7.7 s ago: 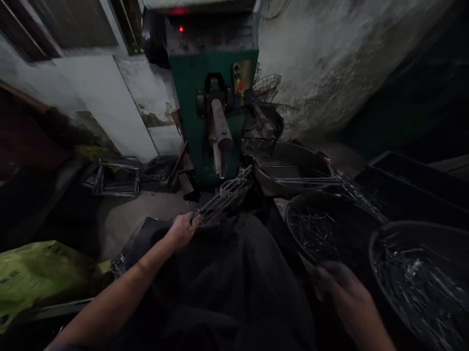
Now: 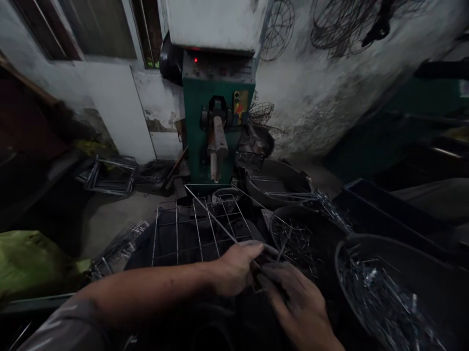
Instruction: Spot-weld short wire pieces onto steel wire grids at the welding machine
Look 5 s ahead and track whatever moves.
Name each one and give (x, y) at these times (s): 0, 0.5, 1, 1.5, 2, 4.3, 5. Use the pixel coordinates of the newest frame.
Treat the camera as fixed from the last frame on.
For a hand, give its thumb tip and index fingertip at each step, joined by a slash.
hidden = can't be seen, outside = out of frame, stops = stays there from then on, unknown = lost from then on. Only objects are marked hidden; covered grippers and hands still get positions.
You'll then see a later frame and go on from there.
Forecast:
steel wire grid: (202, 237) (204, 245) (202, 245) (204, 244) (204, 246) hidden (203, 253)
rectangular wire frame: (233, 230) (212, 239) (204, 247) (205, 245) (204, 246) hidden (203, 253)
short bent wire piece: hidden hidden hidden hidden hidden (312, 226) (214, 213)
left hand: (266, 243)/(275, 251) (194, 287)/(203, 283) (149, 260)/(153, 250) (150, 265)/(149, 247) (145, 274)/(148, 252) unknown
right hand: (272, 275)/(267, 271) (260, 218)/(258, 217) (255, 244)/(253, 241) (256, 248)/(254, 246) (244, 217)/(242, 213) (313, 229)/(316, 227) (220, 220)/(211, 214)

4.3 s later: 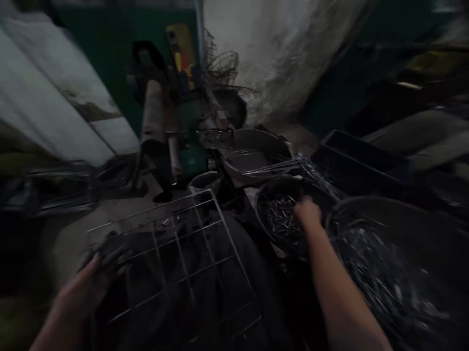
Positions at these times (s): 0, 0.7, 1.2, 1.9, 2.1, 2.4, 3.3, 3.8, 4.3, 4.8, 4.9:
steel wire grid: hidden (167, 299) (163, 297) (162, 292) (161, 293) (159, 293) (163, 267) (170, 259) (172, 259) (174, 261) (175, 262)
rectangular wire frame: hidden (167, 299) (163, 297) (162, 292) (161, 293) (159, 293) (163, 267) (170, 259) (172, 259) (174, 261) (175, 262)
short bent wire piece: (298, 202) (174, 233) (184, 225) (163, 225) (161, 224) (162, 223) (165, 205) (169, 204) (169, 203) (179, 203) (181, 203)
right hand: (300, 206)/(302, 202) (183, 242)/(171, 235) (182, 231)/(178, 223) (175, 224)/(180, 225) (175, 224)/(179, 226) (174, 223)/(178, 225) (176, 200)/(180, 204) (178, 197)/(182, 200) (179, 196)/(182, 199) (190, 198)/(192, 202) (193, 198)/(195, 202)

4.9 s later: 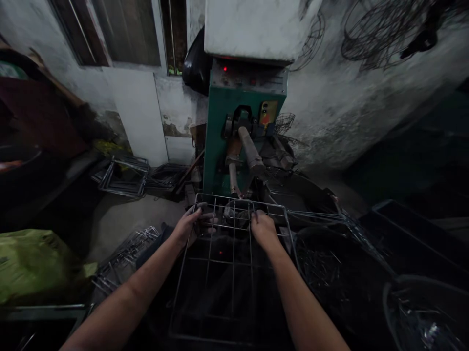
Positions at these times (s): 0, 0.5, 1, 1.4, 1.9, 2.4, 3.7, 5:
steel wire grid: (234, 261) (244, 262) (244, 260) (236, 262) (244, 263) (250, 264) (254, 269) (253, 251)
rectangular wire frame: (234, 261) (244, 262) (244, 260) (236, 262) (244, 263) (250, 264) (254, 269) (253, 251)
short bent wire piece: (241, 215) (252, 216) (251, 216) (254, 217) (253, 218) (252, 219) (256, 224) (252, 211)
left hand: (203, 210)/(206, 204) (215, 207)/(218, 203) (216, 206)/(219, 202) (209, 215)/(220, 215) unknown
right hand: (254, 215)/(253, 219) (264, 216)/(261, 220) (264, 215)/(261, 218) (268, 220)/(268, 219) outside/(405, 350) (414, 346)/outside (257, 215)/(254, 213) (256, 205)/(252, 203)

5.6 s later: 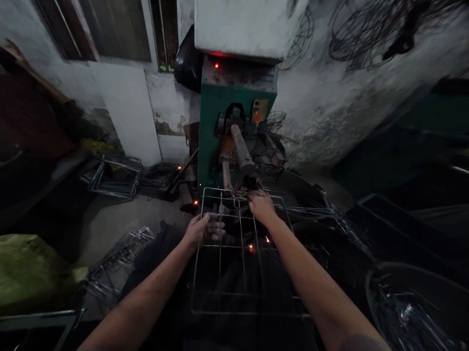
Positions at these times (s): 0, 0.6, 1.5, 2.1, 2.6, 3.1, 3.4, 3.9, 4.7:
steel wire grid: (245, 246) (229, 250) (230, 257) (230, 262) (233, 264) (231, 263) (233, 262) (233, 262) (238, 237)
rectangular wire frame: (245, 246) (229, 250) (230, 257) (230, 262) (233, 264) (231, 263) (233, 262) (233, 262) (238, 237)
short bent wire piece: (245, 204) (227, 207) (228, 212) (228, 215) (231, 217) (229, 217) (231, 217) (231, 214) (235, 197)
long U-shaped wire piece: hidden hidden hidden hidden (376, 337) (274, 274) (234, 249) (234, 251) (239, 230)
left hand: (211, 212)/(215, 217) (194, 224)/(194, 226) unknown
right hand: (249, 200)/(244, 198) (267, 211)/(264, 209) outside unknown

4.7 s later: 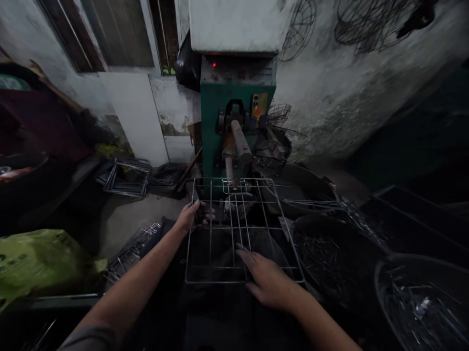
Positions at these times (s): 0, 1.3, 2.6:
steel wire grid: (239, 227) (238, 220) (217, 173)
rectangular wire frame: (239, 227) (238, 220) (217, 173)
long U-shaped wire piece: (240, 221) (238, 214) (219, 172)
left hand: (201, 200)/(204, 205) (201, 195)/(205, 198) (187, 165)/(193, 164)
right hand: (252, 286)/(237, 251) (254, 273)/(237, 240) (239, 189)/(234, 175)

